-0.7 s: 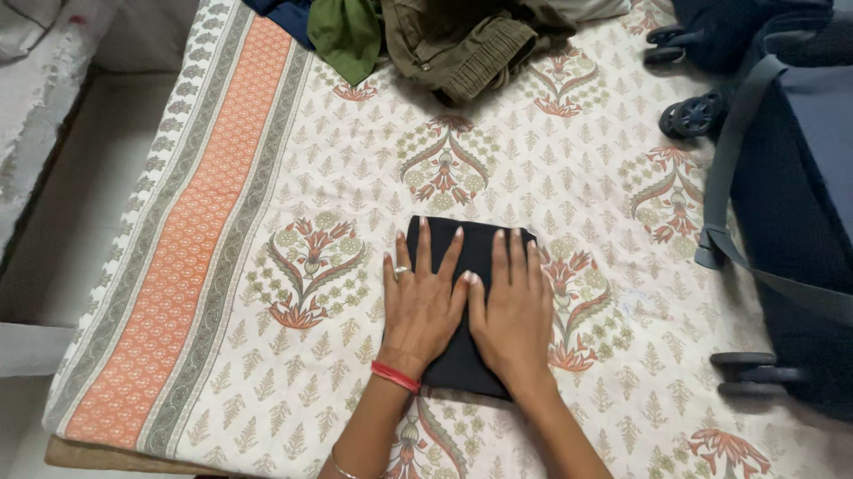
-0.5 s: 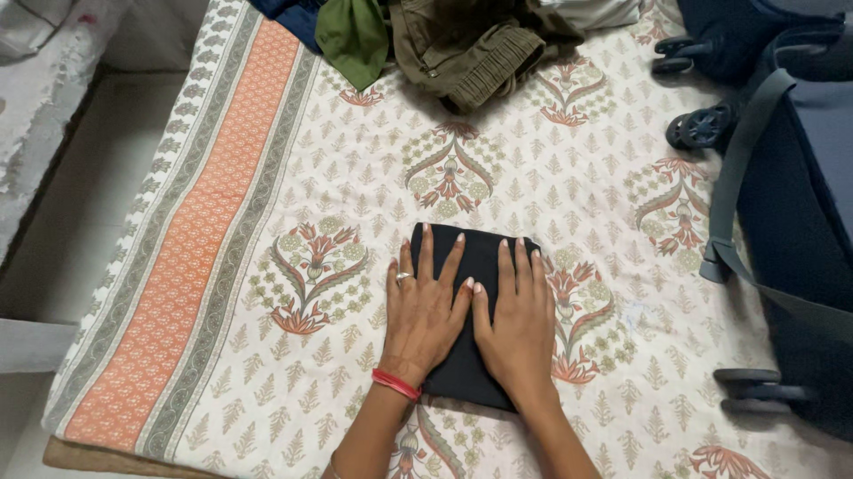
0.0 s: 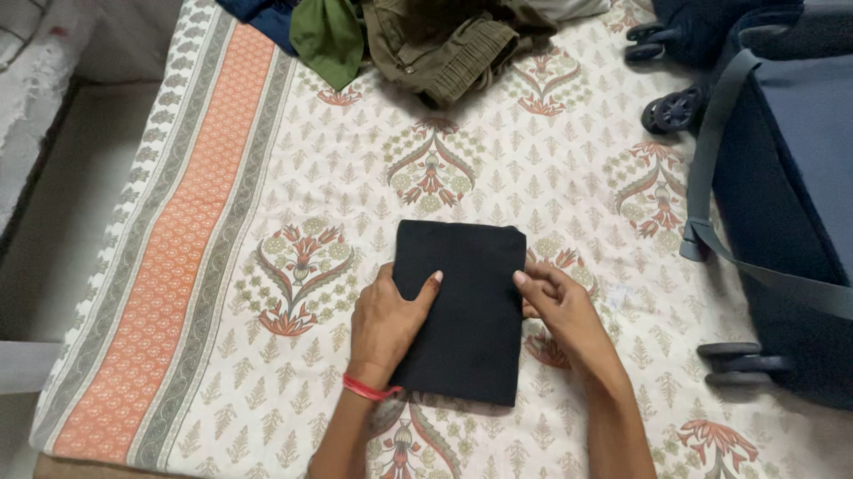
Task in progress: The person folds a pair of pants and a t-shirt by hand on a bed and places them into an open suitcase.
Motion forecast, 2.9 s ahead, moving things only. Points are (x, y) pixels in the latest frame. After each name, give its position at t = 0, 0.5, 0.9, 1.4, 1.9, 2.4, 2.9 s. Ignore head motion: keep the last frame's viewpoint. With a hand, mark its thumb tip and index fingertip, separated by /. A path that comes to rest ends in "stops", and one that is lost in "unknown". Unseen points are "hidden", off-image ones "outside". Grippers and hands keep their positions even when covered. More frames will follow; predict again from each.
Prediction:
folded black garment: (458, 313) (478, 316) (517, 256) (511, 262) (510, 262) (531, 338) (681, 305)
left hand: (438, 278)/(391, 271) (452, 297)/(442, 251) (431, 261)/(476, 260) (453, 288)/(464, 271) (448, 295)/(461, 266) (468, 300)/(479, 288) (572, 262)/(583, 237)
right hand: (517, 278)/(517, 271) (519, 294)/(516, 270) (547, 268)/(546, 244) (599, 261)/(572, 247) (591, 270)/(572, 252) (630, 309)/(580, 302) (772, 308)/(798, 228)

